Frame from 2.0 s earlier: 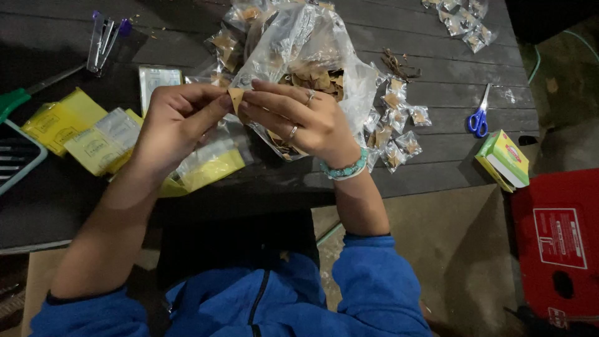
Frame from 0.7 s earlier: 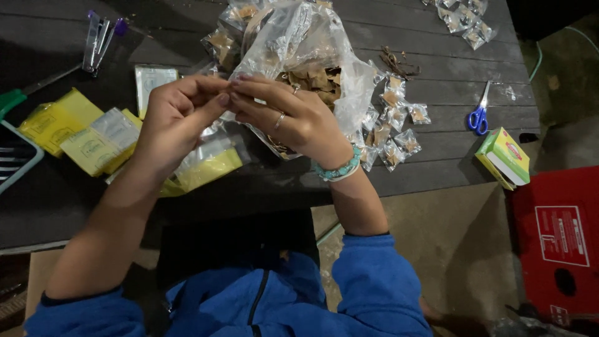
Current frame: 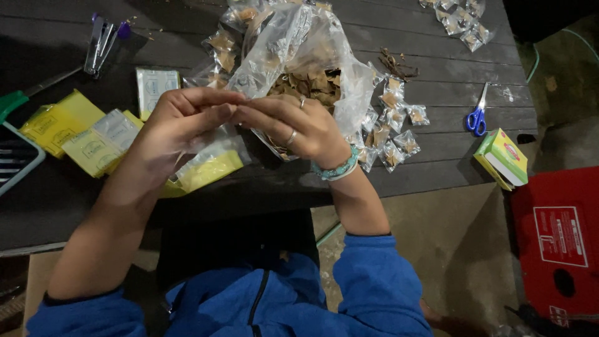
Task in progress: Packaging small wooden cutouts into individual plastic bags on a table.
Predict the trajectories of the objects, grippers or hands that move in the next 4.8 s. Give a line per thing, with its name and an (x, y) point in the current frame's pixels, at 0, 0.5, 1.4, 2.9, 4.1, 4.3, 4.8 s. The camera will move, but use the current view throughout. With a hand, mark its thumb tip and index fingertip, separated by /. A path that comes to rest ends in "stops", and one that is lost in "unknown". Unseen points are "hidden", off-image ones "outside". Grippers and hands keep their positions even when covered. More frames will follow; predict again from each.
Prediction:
tan leaf-like cutout piece: hidden (291, 113) (277, 116) (238, 106) (265, 109) stops
small clear plastic bag: (213, 137) (240, 106) (237, 105) (230, 110) (255, 116) (247, 118) (243, 111)
left hand: (227, 113)/(239, 103) (240, 108)/(241, 104) (232, 103)/(235, 97) (221, 117)/(238, 113) (248, 123)/(249, 117) (244, 119)/(242, 116) (233, 103)/(231, 103)
right hand: (258, 121)/(241, 115) (248, 100)/(247, 100) (243, 98)/(238, 91) (241, 97)/(247, 102) (276, 103)/(270, 112) (272, 101)/(262, 111) (269, 107)/(263, 106)

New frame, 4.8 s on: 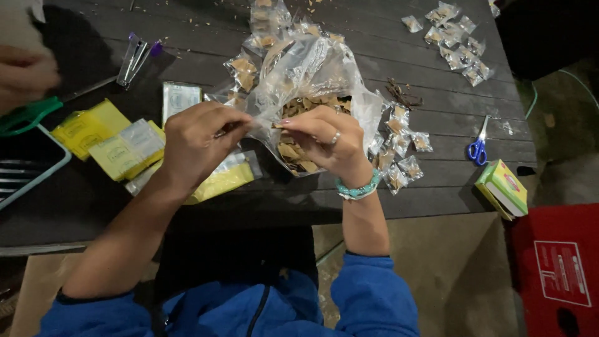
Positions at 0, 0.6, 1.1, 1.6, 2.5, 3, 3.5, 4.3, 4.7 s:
tan leaf-like cutout piece: (279, 125) (282, 137) (285, 146) (296, 132) (300, 124) (290, 126) (289, 129) (286, 134) (287, 127)
left hand: (252, 119)/(250, 119) (259, 128)/(268, 121) (240, 121)/(255, 115) (262, 128)/(264, 117) (253, 116)/(260, 116) (249, 126)/(253, 121) (240, 128)/(247, 124) (243, 122)/(253, 112) (251, 121)/(252, 112)
right hand: (286, 125)/(282, 124) (277, 123)/(272, 132) (257, 148)/(260, 125) (272, 127)/(278, 117) (260, 115)/(269, 116) (255, 123)/(256, 115) (264, 132)/(259, 131) (254, 129)/(264, 120) (261, 120)/(260, 114)

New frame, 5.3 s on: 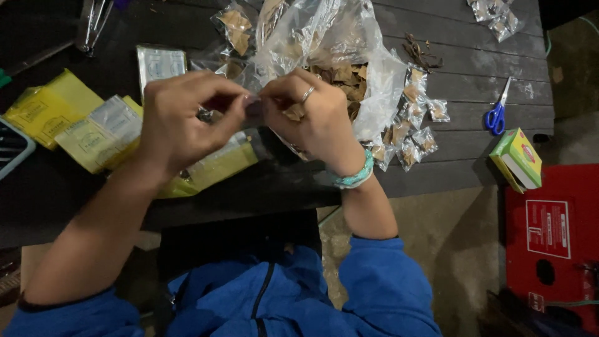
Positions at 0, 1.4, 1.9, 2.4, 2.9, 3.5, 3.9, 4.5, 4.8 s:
tan leaf-like cutout piece: (295, 112) hidden hidden hidden hidden hidden hidden (157, 45) (191, 33)
small clear plastic bag: (254, 110) (260, 119) (259, 121) (250, 143) (252, 152) (201, 142) (248, 134) (155, 38) (187, 28)
left hand: (246, 98)/(248, 93) (257, 127)/(252, 135) (253, 139)/(253, 149) (249, 168)/(252, 170) (246, 169)/(247, 166) (183, 157)/(192, 157) (241, 169)/(249, 172) (141, 37)/(137, 27) (155, 67)/(114, 18)
right hand: (259, 102)/(269, 91) (274, 130)/(276, 121) (282, 133)/(279, 133) (263, 176)/(265, 167) (259, 163)/(257, 163) (285, 165)/(284, 165) (274, 163)/(274, 166) (292, 160)/(288, 155) (272, 156)/(273, 136)

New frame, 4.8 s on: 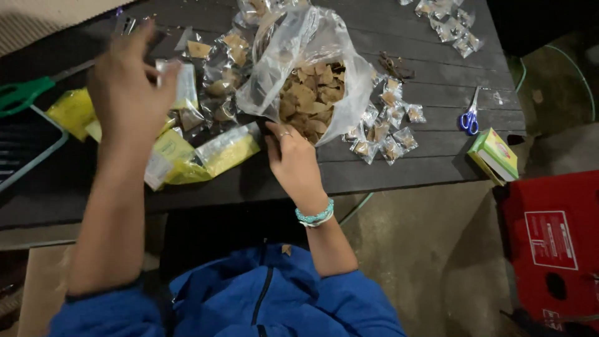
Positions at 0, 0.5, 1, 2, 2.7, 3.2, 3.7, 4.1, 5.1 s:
small clear plastic bag: hidden hidden (247, 139) (290, 146) (265, 98) (250, 105) (245, 108) (248, 106) (241, 89)
left hand: (174, 63)/(146, 24) (240, 167)/(239, 123) (243, 165)/(238, 125) (281, 139)/(285, 139) (271, 96)/(270, 95) (258, 81)/(263, 87) (241, 79)/(247, 85) (245, 77)/(251, 86) (246, 72)/(248, 71)
right hand: (268, 139)/(268, 122) (249, 140)/(257, 117) (261, 143)/(261, 131) (354, 100)/(338, 89) (326, 113)/(309, 95) (333, 58)/(328, 68) (289, 62)/(289, 57) (304, 73)/(298, 42) (330, 82)/(331, 59)

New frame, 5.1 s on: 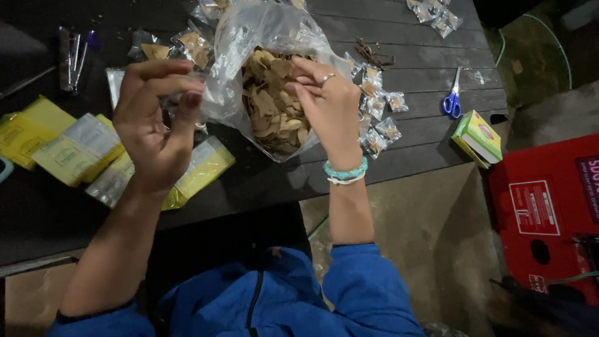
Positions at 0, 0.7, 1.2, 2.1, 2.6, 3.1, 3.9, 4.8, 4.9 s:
small clear plastic bag: (192, 108) (248, 164) (261, 138) hidden hidden (267, 139) (270, 151) (299, 152) (299, 152)
tan leaf-like cutout piece: (293, 82) (302, 90) (292, 91) (282, 89) (288, 105) (293, 102) (283, 122) (331, 144) (332, 144)
left hand: (195, 88)/(198, 87) (241, 145)/(262, 141) (285, 100)/(277, 98) (276, 107)/(275, 113) (267, 104)/(277, 109) (286, 119)/(288, 114) (278, 116)/(278, 129) (290, 146)/(296, 140) (288, 144)/(293, 143)
right hand: (298, 84)/(295, 60) (315, 96)/(329, 74) (301, 101)/(309, 78) (295, 104)/(302, 84) (302, 105)/(310, 83) (303, 100)/(304, 95) (293, 125)/(286, 128) (333, 140)/(336, 144) (333, 140)/(337, 144)

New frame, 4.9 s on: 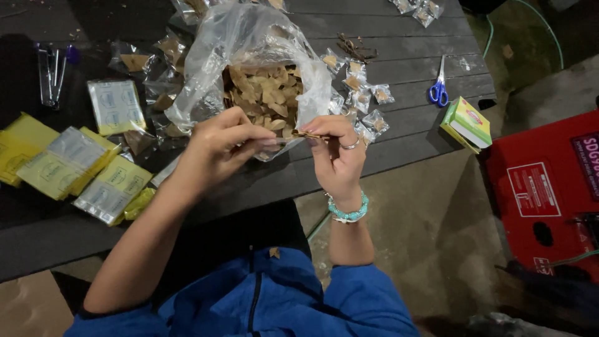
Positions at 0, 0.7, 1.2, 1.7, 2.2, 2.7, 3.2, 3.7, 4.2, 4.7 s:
small clear plastic bag: (278, 147) (275, 148) (270, 149) (269, 145) (266, 144) (262, 145) (263, 136) (262, 143) stops
tan leaf-like cutout piece: (309, 136) (294, 140) (289, 147) (276, 137) (262, 141) (258, 141) (259, 134) (256, 139) (252, 138) hidden
left hand: (267, 140)/(272, 138) (271, 143)/(269, 143) (268, 139)/(267, 138) (267, 134)/(271, 129) (274, 150)/(282, 106) (273, 148)/(275, 95) (279, 149)/(276, 115) (271, 151)/(277, 116) (271, 144)/(266, 104) (255, 129)/(278, 114)
right hand: (310, 131)/(314, 136) (302, 136)/(297, 138) (301, 138)/(289, 144) (284, 132)/(278, 135) (273, 137)/(282, 135) (270, 144)/(270, 139) (271, 131)/(281, 131) (263, 143)/(265, 136) (259, 130)/(270, 131) (254, 146)/(263, 141)

